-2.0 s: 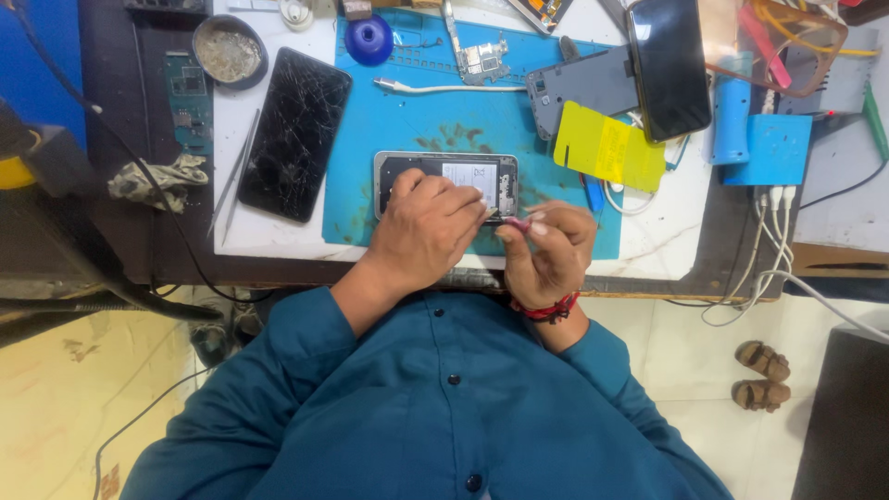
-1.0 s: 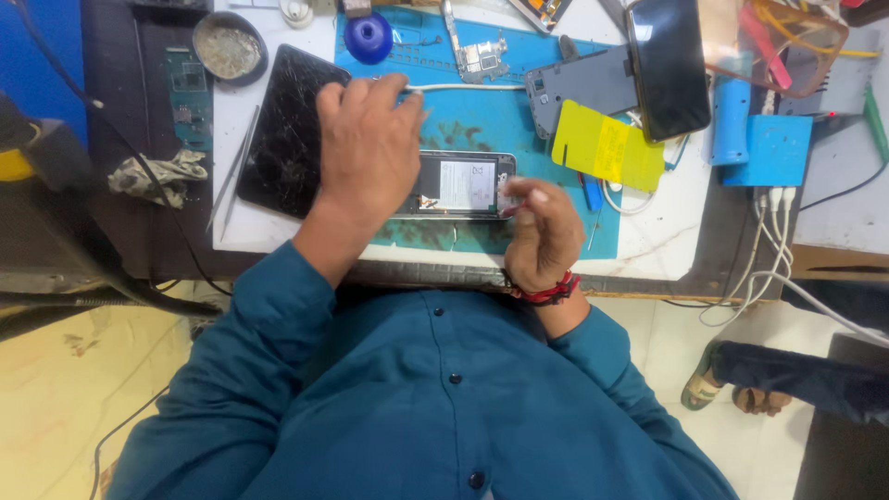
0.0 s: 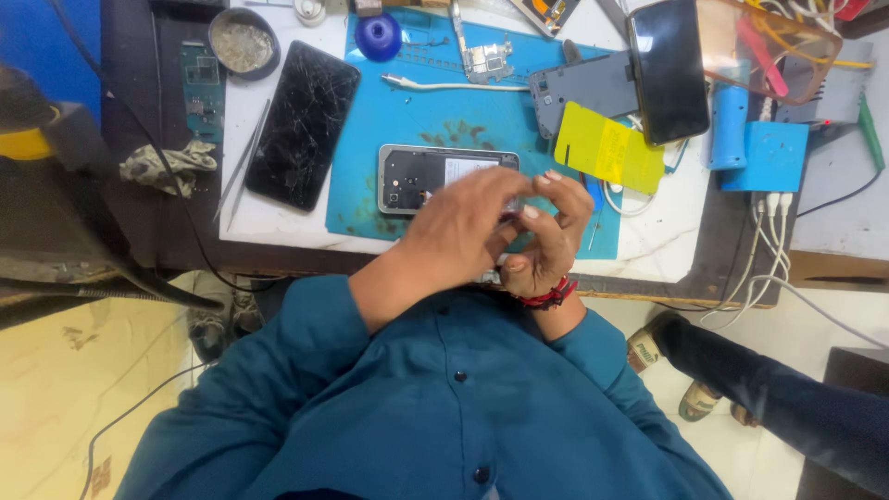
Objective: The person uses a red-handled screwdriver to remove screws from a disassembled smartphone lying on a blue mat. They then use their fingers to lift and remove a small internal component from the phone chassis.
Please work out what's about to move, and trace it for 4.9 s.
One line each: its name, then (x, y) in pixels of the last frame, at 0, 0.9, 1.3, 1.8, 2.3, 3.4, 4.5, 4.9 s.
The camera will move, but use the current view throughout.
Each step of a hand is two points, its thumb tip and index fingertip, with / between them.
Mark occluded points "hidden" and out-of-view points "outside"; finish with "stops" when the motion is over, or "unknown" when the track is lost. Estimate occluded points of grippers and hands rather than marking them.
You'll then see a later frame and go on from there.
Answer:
red-handled screwdriver: (517, 218) (525, 212) (528, 206) (551, 203) (579, 181) (568, 206) (503, 204) (519, 202)
left hand: (512, 227)/(525, 191) (489, 226)/(482, 204) (491, 225)/(485, 205) (494, 229)/(488, 199) (495, 228)/(489, 214) (485, 221)/(489, 204) (486, 232)/(483, 222) (487, 233)/(487, 221)
right hand: (512, 261)/(526, 206) (532, 220)/(541, 198) (541, 217)/(548, 190) (569, 209)/(606, 178) (593, 189)/(635, 164) (537, 202)/(559, 172) (512, 220)/(519, 208) (519, 221)/(522, 201)

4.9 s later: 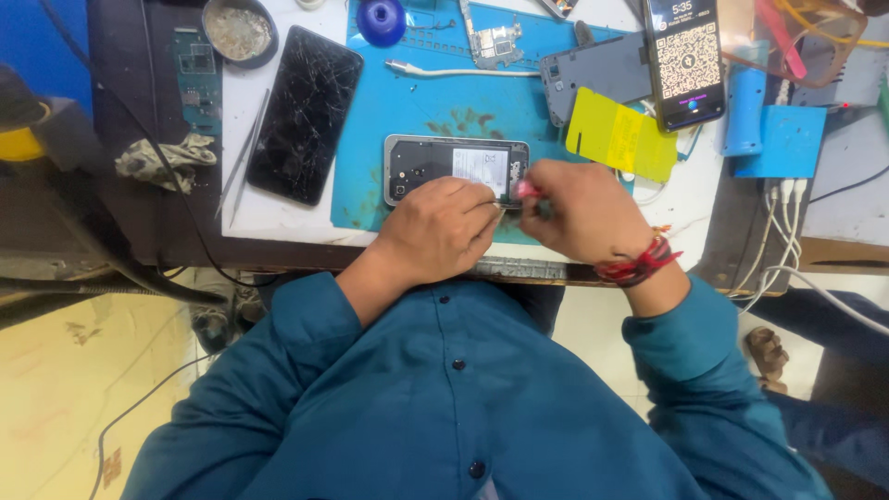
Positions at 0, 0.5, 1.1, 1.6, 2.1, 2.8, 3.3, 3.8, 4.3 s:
red-handled screwdriver: (526, 192) (502, 200) (583, 160) (575, 175) (621, 174) (610, 182) (523, 154) (502, 156) (473, 201)
left hand: (494, 224)/(494, 211) (471, 207)/(467, 209) (370, 100)/(396, 38) (503, 202)/(497, 171) (424, 129)/(427, 120) (447, 211)/(414, 138) (479, 224)/(479, 196) (480, 218)/(481, 198) (448, 209)/(456, 199)
right hand: (526, 211)/(530, 191) (495, 207)/(498, 194) (616, 154)/(600, 136) (609, 170)/(596, 152) (642, 173)/(685, 145) (611, 184)/(660, 165) (518, 171)/(520, 117) (505, 170)/(512, 143) (463, 215)/(473, 196)

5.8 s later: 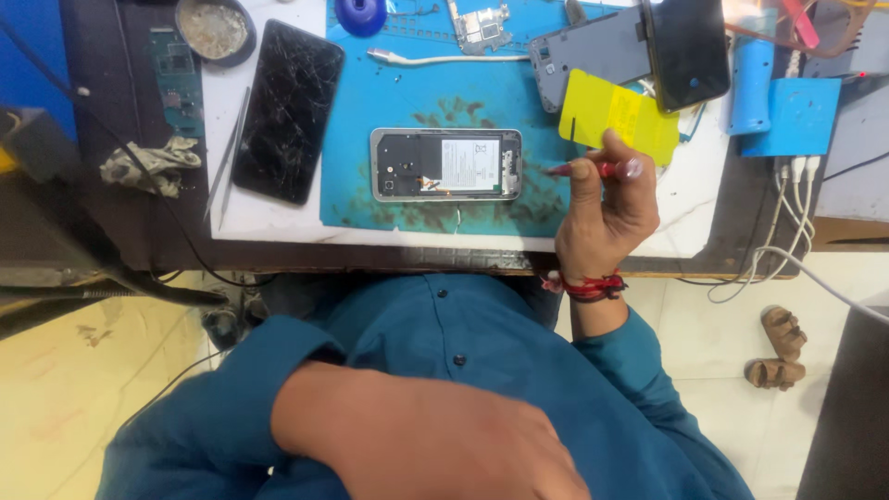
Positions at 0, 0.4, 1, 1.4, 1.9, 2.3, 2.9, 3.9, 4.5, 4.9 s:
red-handled screwdriver: (597, 169) (561, 170) (551, 169) (529, 168) (511, 156) (520, 153) (527, 152) (538, 163) outside (798, 33)
black smartphone with working screen: (686, 39) (686, 39) (686, 39) (686, 39) (686, 39) (686, 39) (686, 39) (686, 39) (685, 12) (673, 34)
left hand: outside outside outside outside/(563, 489) (477, 208)/(465, 181) (479, 208)/(466, 182) (477, 208)/(466, 184) (478, 198)/(472, 188) (475, 193)/(463, 193) (473, 193)/(466, 191)
right hand: (581, 161)/(604, 133) (558, 178)/(607, 153) (548, 173)/(590, 156) (523, 161)/(546, 154) (520, 157)/(521, 140) (514, 152)/(527, 131) (541, 147)/(540, 127) (562, 162)/(587, 131) (655, 52)/(718, 0) (734, 49)/(764, 22)

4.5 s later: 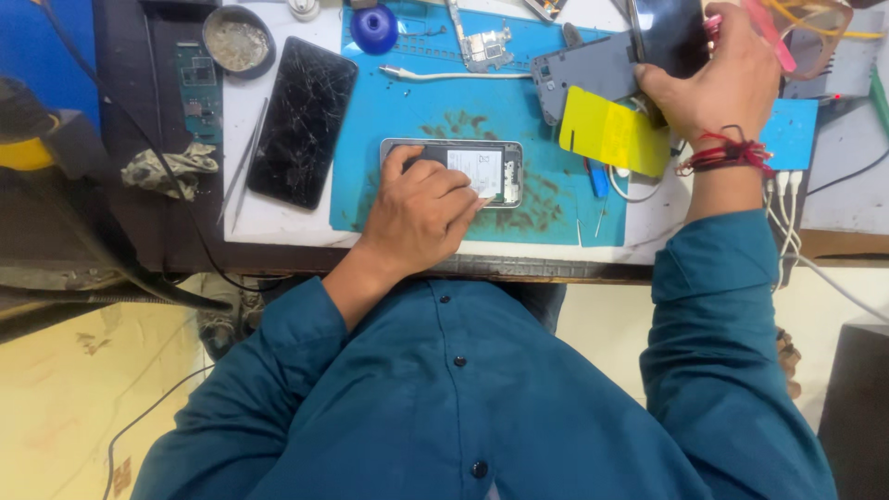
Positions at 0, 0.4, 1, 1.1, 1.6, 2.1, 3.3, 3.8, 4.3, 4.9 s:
red-handled screwdriver: (713, 28) (777, 59) (741, 69) (742, 71) (714, 79) (700, 41) (568, 110) hidden hidden (620, 109)
black smartphone with working screen: (672, 39) (662, 59) (662, 59) (662, 59) (662, 59) (656, 54) stops
yellow plastic film: (614, 132) (614, 132) (614, 132) (614, 132) (614, 132) (614, 132) (614, 132) (614, 132) (614, 132) (609, 49)
gray phone back frame: (588, 75) (588, 75) (588, 75) (588, 75) (588, 75) (588, 75) (588, 53) hidden hidden hidden
left hand: (476, 203)/(466, 203) (475, 203)/(468, 201) (476, 203)/(469, 201) (476, 203)/(469, 201) (395, 127)/(405, 88) (439, 192)/(432, 173) (444, 193)/(441, 180) (448, 191)/(443, 178) (450, 195)/(442, 168) (447, 200)/(439, 168)
right hand: (646, 75)/(703, 28) (719, 73)/(745, 49) (678, 104)/(746, 94) (676, 104)/(743, 95) (704, 78)/(700, 67) (707, 60)/(689, 21) (573, 96)/(580, 90) outside (619, 14)/outside (609, 95)/(626, 77)

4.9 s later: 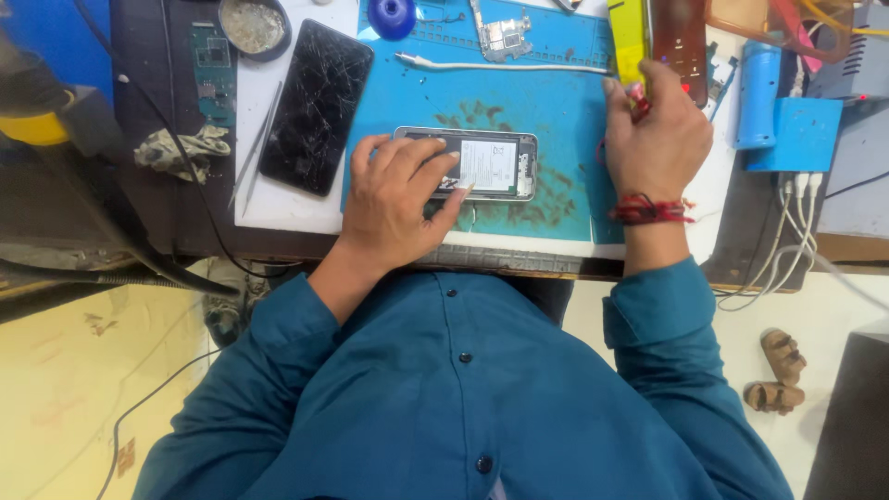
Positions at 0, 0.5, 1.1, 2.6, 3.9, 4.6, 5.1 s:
red-handled screwdriver: (638, 104) (719, 137) (729, 138) (507, 129) (473, 112) (470, 110) (507, 108)
opened smartphone with exposed battery: (465, 164) (465, 164) (467, 165) (481, 166) (500, 164) stops
yellow plastic film: (629, 42) (632, 61) stops
left hand: (459, 191)/(452, 159) (456, 197)/(442, 151) (442, 207)/(414, 119) (476, 216)/(440, 106) (472, 217)/(436, 102) (468, 215)/(431, 106) (460, 189)/(436, 135)
right hand: (627, 90)/(645, 72) (707, 135)/(711, 102) (713, 144)/(716, 114) (489, 134)/(512, 111) (475, 118)/(468, 88) (477, 114)/(470, 81) (513, 111)/(541, 68)

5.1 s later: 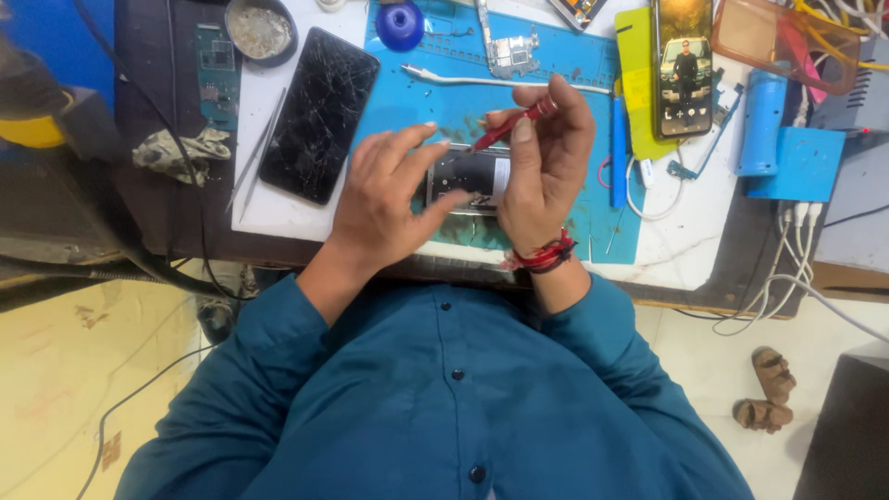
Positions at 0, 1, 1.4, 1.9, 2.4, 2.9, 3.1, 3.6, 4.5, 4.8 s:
red-handled screwdriver: (511, 124) hidden hidden hidden hidden (462, 131) (464, 131) (510, 123) hidden hidden
left hand: (460, 201)/(439, 146) (438, 180)/(430, 178) (438, 187)/(428, 185) (428, 158)/(428, 154) (422, 162)/(419, 104) (463, 226)/(437, 121) (464, 226)/(436, 119) (463, 201)/(442, 133) (444, 185)/(423, 190) (423, 174)/(420, 165)
right hand: (517, 127)/(547, 86) (451, 139)/(458, 120) (448, 133)/(442, 108) (453, 132)/(462, 104) (466, 136)/(466, 105) (468, 130)/(464, 96) (475, 125)/(474, 86) (518, 125)/(546, 90) (450, 167)/(451, 157) (447, 153)/(454, 136)

